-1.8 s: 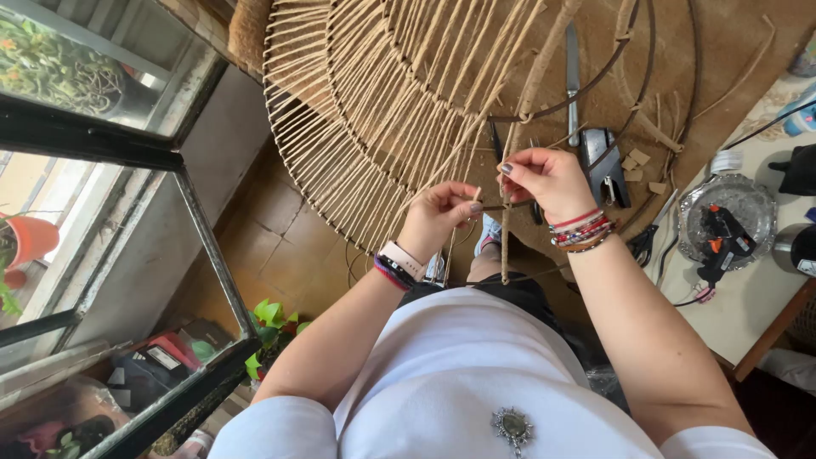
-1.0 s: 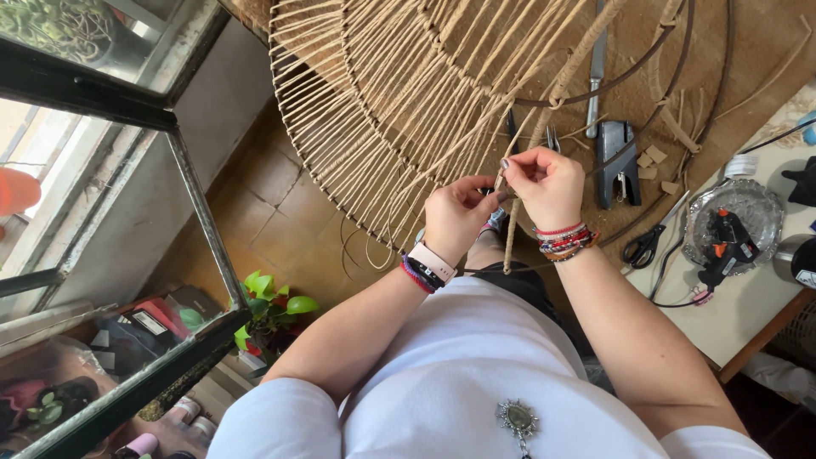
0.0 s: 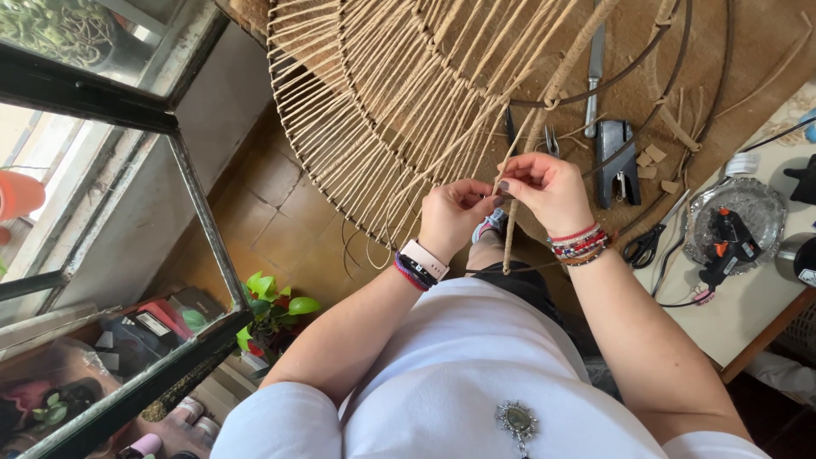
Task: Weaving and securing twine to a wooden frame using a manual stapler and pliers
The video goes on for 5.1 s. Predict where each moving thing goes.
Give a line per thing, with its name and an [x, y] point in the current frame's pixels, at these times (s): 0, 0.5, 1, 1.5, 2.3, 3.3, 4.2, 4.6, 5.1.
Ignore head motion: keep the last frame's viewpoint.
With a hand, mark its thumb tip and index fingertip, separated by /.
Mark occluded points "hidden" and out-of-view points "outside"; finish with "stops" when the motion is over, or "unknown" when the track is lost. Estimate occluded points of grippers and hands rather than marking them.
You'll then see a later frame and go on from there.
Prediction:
yellow and black needle-nose pliers: [551, 142] [551, 142] [551, 142] [551, 142] [565, 221] [534, 208] [542, 209] [537, 210] [529, 209]
left hand: [497, 201]/[493, 191] [499, 196]/[495, 191] [502, 198]/[498, 196] [504, 200]/[498, 200] [500, 199]/[495, 200] [485, 201]/[491, 196] [467, 205]/[480, 195] [500, 201]/[502, 201] [489, 204]/[494, 199]
right hand: [498, 182]/[502, 165] [498, 182]/[504, 165] [537, 175]/[541, 165] [542, 204]/[573, 175] [576, 246]/[569, 209] [551, 222]/[542, 202] [557, 226]/[549, 202] [549, 232]/[539, 198] [543, 229]/[534, 201]

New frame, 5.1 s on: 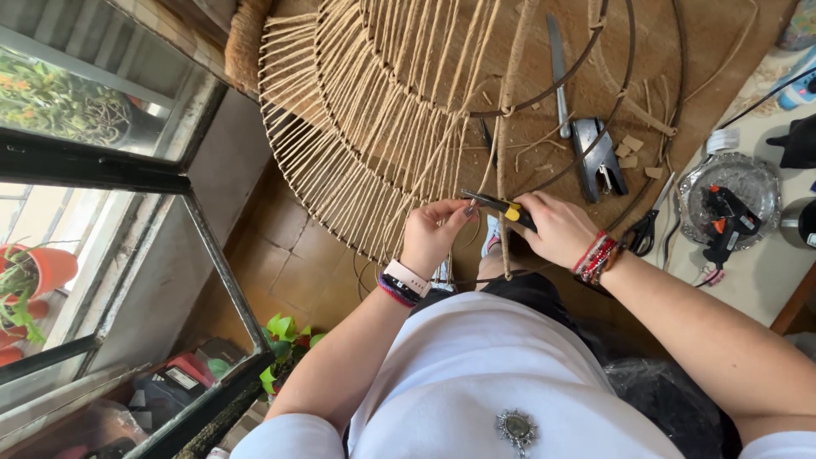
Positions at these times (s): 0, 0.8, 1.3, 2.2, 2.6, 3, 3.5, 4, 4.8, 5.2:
yellow and black needle-nose pliers: [511, 212] [511, 216] [508, 218] [513, 212] [507, 216] [553, 223] [537, 188] stops
dark gray hand stapler: [595, 157] [595, 157] [595, 157] [595, 157] [595, 157] [595, 157] [598, 152] [608, 182] [537, 218] [514, 234]
tan twine strand: [486, 177] [486, 178] [485, 176] [487, 171] [484, 172] [485, 171] [490, 180] [488, 177] [480, 194] [480, 211]
left hand: [469, 212]/[474, 207] [470, 210]/[473, 210] [470, 213]/[472, 213] [472, 214]/[477, 203] [470, 209]/[470, 207] [473, 208]/[477, 204] [486, 211]/[490, 207] [482, 213]/[484, 210] [472, 222]/[473, 222] [465, 238]/[466, 236]
right hand: [528, 229]/[516, 204] [531, 229]/[519, 211] [530, 237]/[518, 210] [528, 231]/[517, 209] [525, 234]/[516, 207] [554, 243]/[557, 208] [574, 195]/[594, 177] [612, 188]/[602, 195] [530, 236]/[535, 214] [517, 250]/[516, 221]

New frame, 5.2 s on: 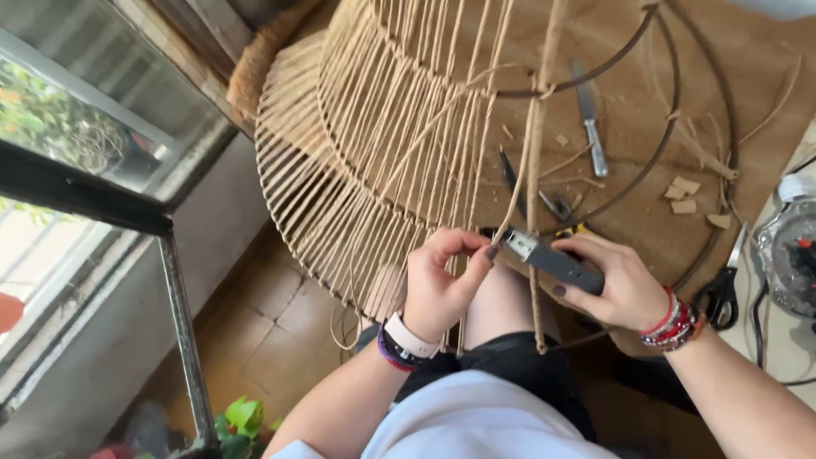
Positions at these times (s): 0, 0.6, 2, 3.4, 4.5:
yellow and black needle-nose pliers: [569, 227] [569, 227] [569, 227] [569, 227] [616, 297]
dark gray hand stapler: [553, 261] [525, 267] [546, 275] [600, 206] [613, 211]
tan twine strand: [510, 212] [506, 225] [526, 229] [525, 228] [528, 234]
left hand: [490, 250]/[490, 249] [481, 256]/[479, 263] [502, 267]/[498, 273] [518, 261]/[512, 262] [521, 268]/[517, 264]
right hand: [557, 289]/[554, 250] [541, 301]/[537, 260] [554, 319]/[556, 267] [597, 239]/[625, 217] [636, 319]/[628, 276]

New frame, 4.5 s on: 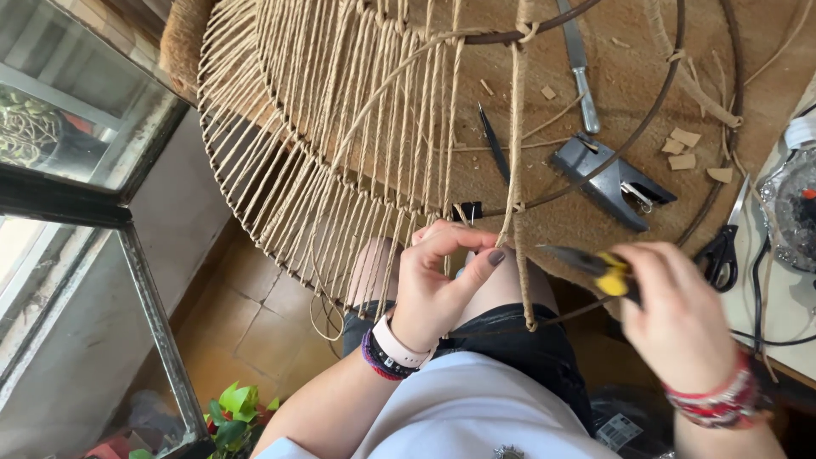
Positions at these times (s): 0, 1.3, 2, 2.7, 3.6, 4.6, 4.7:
yellow and black needle-nose pliers: [609, 273] [557, 281] [560, 302] [578, 226] [554, 205] stops
black tweezers: [493, 144] [493, 144] [493, 144] [493, 144] [524, 176] [574, 281] [575, 281]
tan twine strand: [509, 214] [498, 214] [494, 217] [499, 216] [501, 216] [489, 205] [493, 208]
left hand: [502, 254]/[498, 249] [489, 253]/[487, 249] [485, 254]/[485, 247] [488, 258]/[487, 245] [496, 252]/[492, 236] [475, 237]/[476, 239] [482, 244]/[482, 239]
right hand: [630, 295]/[622, 249] [564, 306]/[552, 307] [577, 333]/[526, 314] [578, 245]/[605, 232] [521, 197]/[517, 190] [572, 286]/[576, 260] [578, 285]/[587, 258]

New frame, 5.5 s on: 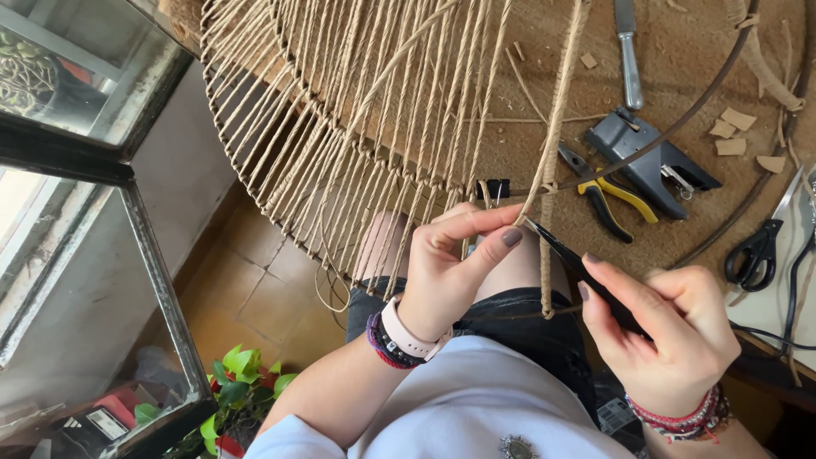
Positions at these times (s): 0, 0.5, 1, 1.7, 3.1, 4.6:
black tweezers: [590, 279] [595, 280] [593, 280] [600, 279] [601, 249] [576, 236]
tan twine strand: [533, 195] [534, 196] [534, 196] [540, 194] [537, 184] [543, 180]
right hand: [599, 276]/[602, 259] [601, 275]/[604, 259] [600, 276]/[602, 256] [604, 278]/[598, 258] [606, 264]/[592, 232] [612, 257]/[592, 244]

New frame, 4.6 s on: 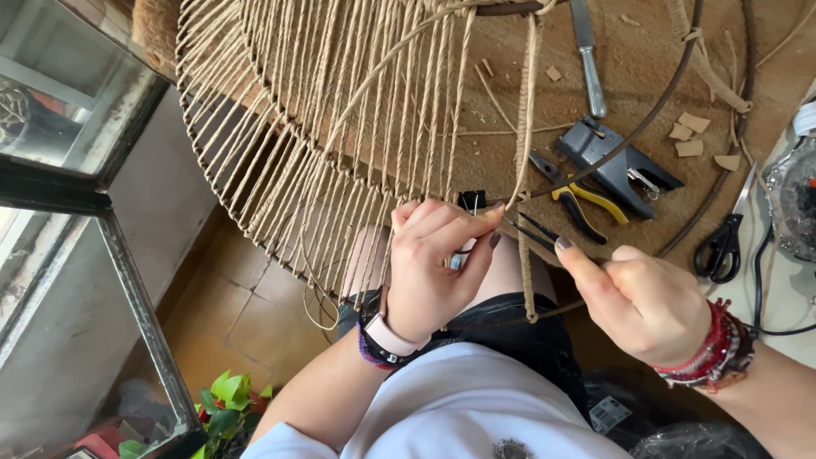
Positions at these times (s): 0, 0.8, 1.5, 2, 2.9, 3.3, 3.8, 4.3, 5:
dark gray hand stapler: [615, 163] [615, 163] [615, 163] [615, 163] [620, 178] [686, 215] [539, 250] [527, 253] [531, 254]
black tweezers: [551, 240] [565, 248] [557, 252] [545, 217] [530, 169] stops
tan twine strand: [516, 189] [516, 187] [519, 199] [523, 205] [526, 209] [503, 204] [484, 200] [496, 197] [497, 193]
left hand: [492, 230]/[503, 219] [491, 232]/[501, 222] [503, 223]/[496, 237] [510, 239]/[511, 234] [514, 244]/[520, 249] [477, 242]/[494, 256] [459, 240]/[471, 250] stops
right hand: [587, 258]/[567, 246] [575, 263]/[558, 242] [586, 268]/[574, 251] [575, 218]/[565, 193] [633, 224]/[657, 179] [657, 301]/[619, 255] [536, 282]/[538, 243] [531, 282]/[529, 236] [539, 268]/[539, 247]

